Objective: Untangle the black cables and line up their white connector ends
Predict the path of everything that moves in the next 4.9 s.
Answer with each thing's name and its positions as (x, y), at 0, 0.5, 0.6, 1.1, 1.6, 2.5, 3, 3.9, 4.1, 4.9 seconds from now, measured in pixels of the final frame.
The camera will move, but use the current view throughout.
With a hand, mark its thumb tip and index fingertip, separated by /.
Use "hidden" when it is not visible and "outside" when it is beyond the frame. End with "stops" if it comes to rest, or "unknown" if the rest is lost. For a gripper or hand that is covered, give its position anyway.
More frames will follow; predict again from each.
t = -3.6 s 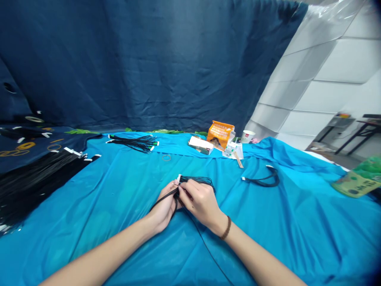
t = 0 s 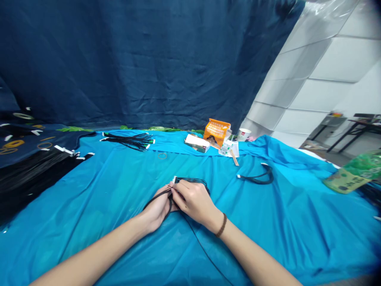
black cable bundle with white connectors: (179, 182) (179, 182) (179, 182) (179, 182) (179, 181) (172, 186) (172, 185) (170, 186) (170, 184) (173, 184)
left hand: (176, 186)/(180, 187) (177, 187)/(180, 187) (177, 186)/(180, 188) (176, 188)/(179, 187) (175, 185)/(178, 187) (170, 180)/(174, 183) stops

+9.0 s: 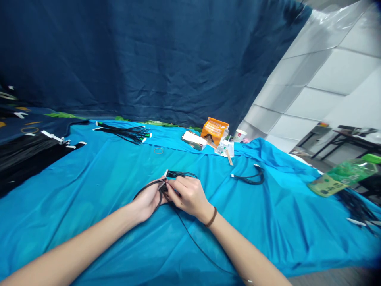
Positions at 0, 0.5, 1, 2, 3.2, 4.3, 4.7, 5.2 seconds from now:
left hand: (168, 181)/(169, 181) (167, 180)/(169, 181) (165, 177)/(167, 179) (164, 177)/(164, 177) (164, 177)/(165, 177) (164, 179)/(165, 178) (164, 180)/(165, 179) (161, 176)/(162, 175)
right hand: (169, 186)/(172, 191) (169, 186)/(172, 191) (173, 183)/(172, 186) (177, 179)/(176, 181) (174, 182)/(173, 183) (172, 185)/(171, 186) (173, 184)/(171, 185) (175, 184)/(173, 181)

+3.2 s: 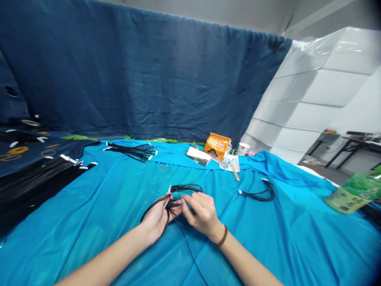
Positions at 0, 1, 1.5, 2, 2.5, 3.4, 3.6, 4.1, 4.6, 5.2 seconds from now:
black cable bundle with white connectors: (174, 199) (174, 202) (175, 202) (173, 198) (169, 193) (168, 190) (164, 185) (164, 187) stops
left hand: (172, 197)/(174, 197) (172, 198)/(173, 198) (172, 200)/(173, 199) (169, 195)/(170, 195) (163, 189)/(165, 191) (161, 186)/(162, 187) (157, 185)/(157, 185) stops
right hand: (183, 202)/(182, 203) (181, 206)/(180, 207) (182, 205)/(180, 205) (184, 204)/(182, 201) (189, 195)/(188, 195) (197, 188)/(194, 184) (200, 185)/(198, 180) (197, 185)/(194, 181) (191, 190)/(188, 187) (191, 191)/(189, 188)

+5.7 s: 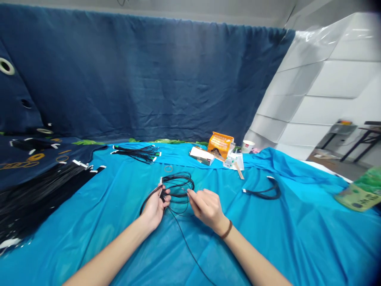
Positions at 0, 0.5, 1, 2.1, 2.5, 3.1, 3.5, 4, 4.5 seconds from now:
black cable bundle with white connectors: (169, 190) (166, 187) (167, 188) (165, 180) (162, 181) (166, 183) (167, 182) (171, 182) (172, 184)
left hand: (163, 187)/(164, 189) (161, 188)/(161, 188) (161, 186)/(162, 185) (159, 179)/(160, 179) (158, 181)/(158, 181) (162, 183)/(162, 183) (162, 182)/(162, 182) (166, 182)/(166, 183) (168, 184)/(168, 185)
right hand: (190, 198)/(187, 194) (207, 184)/(204, 178) (219, 174)/(216, 172) (204, 178)/(203, 175) (204, 180)/(201, 177) (196, 189)/(191, 185) (202, 186)/(199, 179) (200, 177)/(198, 180) (195, 180)/(196, 182)

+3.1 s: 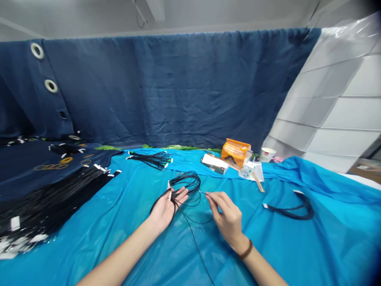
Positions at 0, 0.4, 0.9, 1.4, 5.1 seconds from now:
right hand: (209, 200)/(204, 195) (216, 197)/(213, 190) (213, 187)/(212, 190) (209, 190)/(210, 192) unknown

